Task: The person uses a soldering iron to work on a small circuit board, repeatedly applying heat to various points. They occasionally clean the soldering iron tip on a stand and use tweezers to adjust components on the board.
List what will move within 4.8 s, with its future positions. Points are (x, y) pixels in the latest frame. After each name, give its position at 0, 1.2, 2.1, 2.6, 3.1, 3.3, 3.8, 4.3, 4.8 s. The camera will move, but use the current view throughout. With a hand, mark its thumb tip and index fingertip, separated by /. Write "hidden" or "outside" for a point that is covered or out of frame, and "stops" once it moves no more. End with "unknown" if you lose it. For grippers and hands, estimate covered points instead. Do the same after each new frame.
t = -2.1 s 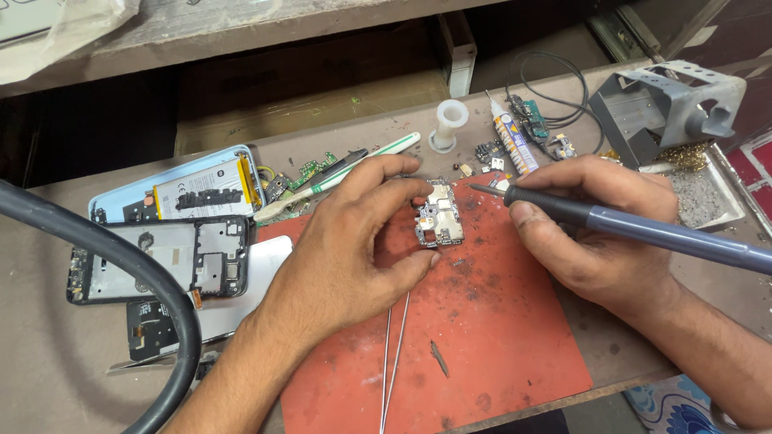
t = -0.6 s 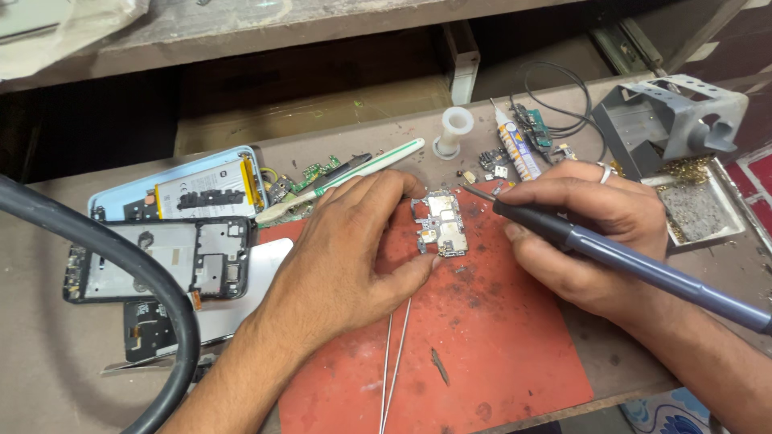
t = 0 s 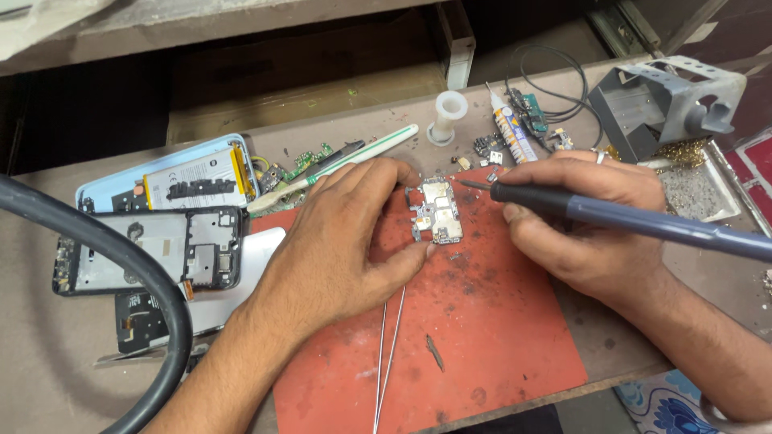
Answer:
blue and black soldering iron: (621, 217) (601, 244) (629, 201) (624, 214) (625, 217) (624, 213) (623, 219) (625, 217) (628, 206)
left hand: (419, 249)/(410, 190) (420, 247)/(408, 189) (420, 251)/(408, 184) (423, 252)/(411, 191) (426, 255)/(414, 189) (426, 254)/(414, 188) (427, 252)/(415, 182) (428, 255)/(414, 180) (430, 253)/(416, 174)
right hand: (516, 205)/(508, 181) (510, 197)/(514, 158) (506, 202)/(507, 175) (505, 203)/(505, 179) (504, 204)/(504, 182) (501, 203)/(503, 182) (500, 205)/(502, 178) (503, 207)/(504, 185) (505, 203)/(509, 186)

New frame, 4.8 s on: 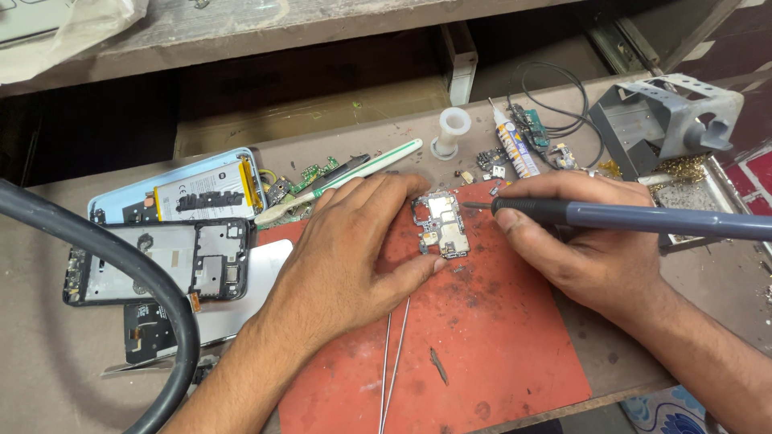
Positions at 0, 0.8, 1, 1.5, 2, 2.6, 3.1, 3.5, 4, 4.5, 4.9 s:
blue and black soldering iron: (630, 218) (628, 227) (626, 227) (608, 256) (608, 240) (605, 238) (606, 235) (606, 234) (604, 236) (611, 233) (609, 232)
right hand: (508, 214)/(512, 197) (513, 213)/(509, 188) (512, 204)/(514, 182) (503, 215)/(499, 183) (498, 230)/(498, 208) (490, 236)/(486, 213) stops

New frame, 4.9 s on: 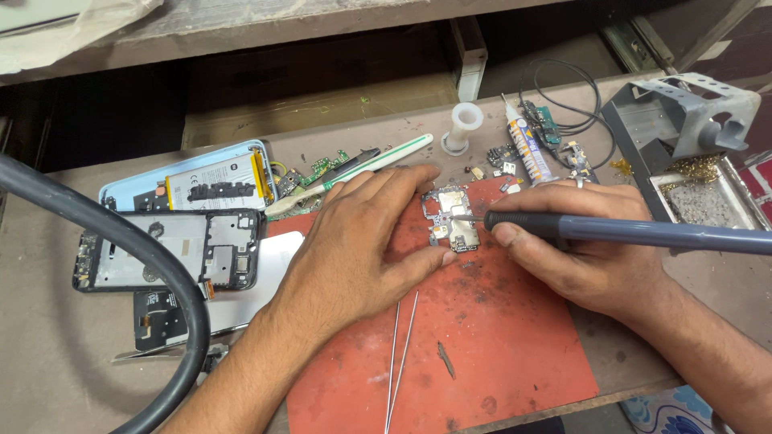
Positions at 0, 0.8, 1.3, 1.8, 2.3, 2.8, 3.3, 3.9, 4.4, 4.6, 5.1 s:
blue and black soldering iron: (620, 231) (621, 234) (632, 225) (626, 228) (627, 234) (650, 230) (650, 229) (653, 234) (646, 231) (646, 231) (638, 233)
small phone circuit board with silver shields: (451, 219) (451, 220) (452, 221) (452, 221) (452, 221) (452, 218) (431, 222) (437, 225) stops
left hand: (444, 260)/(430, 171) (448, 261)/(431, 173) (447, 260)/(430, 174) (447, 261)/(430, 174) (448, 262)/(433, 179) (432, 254)/(435, 186) (447, 264)/(418, 183) (431, 253)/(425, 194) (429, 247)/(423, 197) stops
right hand: (504, 230)/(500, 208) (506, 233)/(500, 210) (520, 218)/(508, 203) (514, 224)/(504, 208) (514, 229)/(505, 208) (536, 219)/(527, 206) (537, 214)/(524, 199) (531, 225)/(531, 216) (526, 222)/(526, 212) stops

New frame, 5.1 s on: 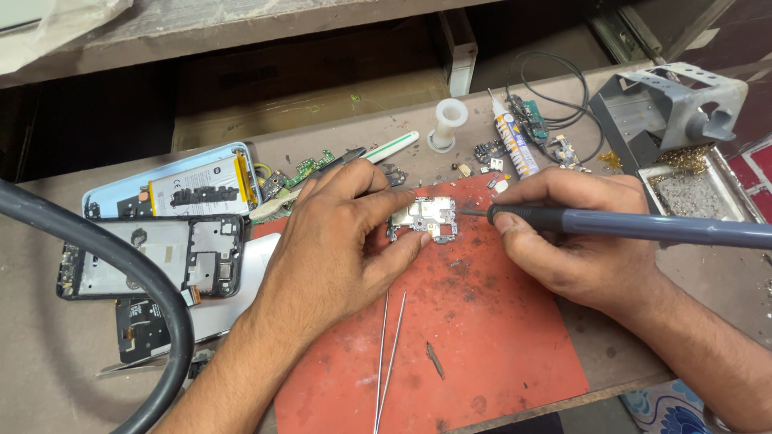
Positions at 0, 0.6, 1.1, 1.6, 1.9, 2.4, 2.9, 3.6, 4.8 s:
blue and black soldering iron: (622, 225) (675, 225) outside outside outside outside outside outside outside
small phone circuit board with silver shields: (425, 218) (425, 218) (467, 204) stops
left hand: (416, 240)/(409, 195) (417, 240)/(415, 197) (500, 245)/(512, 179) (682, 116)/(714, 80) (683, 100)/(685, 90) (670, 98)/(676, 91) (667, 105)/(670, 97) stops
right hand: (506, 219)/(506, 205) (550, 191)/(542, 176) (766, 182)/(764, 161) (753, 152)/(745, 161) (730, 151)/(726, 154) (710, 154)/(720, 138) (713, 161)/(719, 150) (710, 166)/(708, 149) (712, 162)/(713, 146)

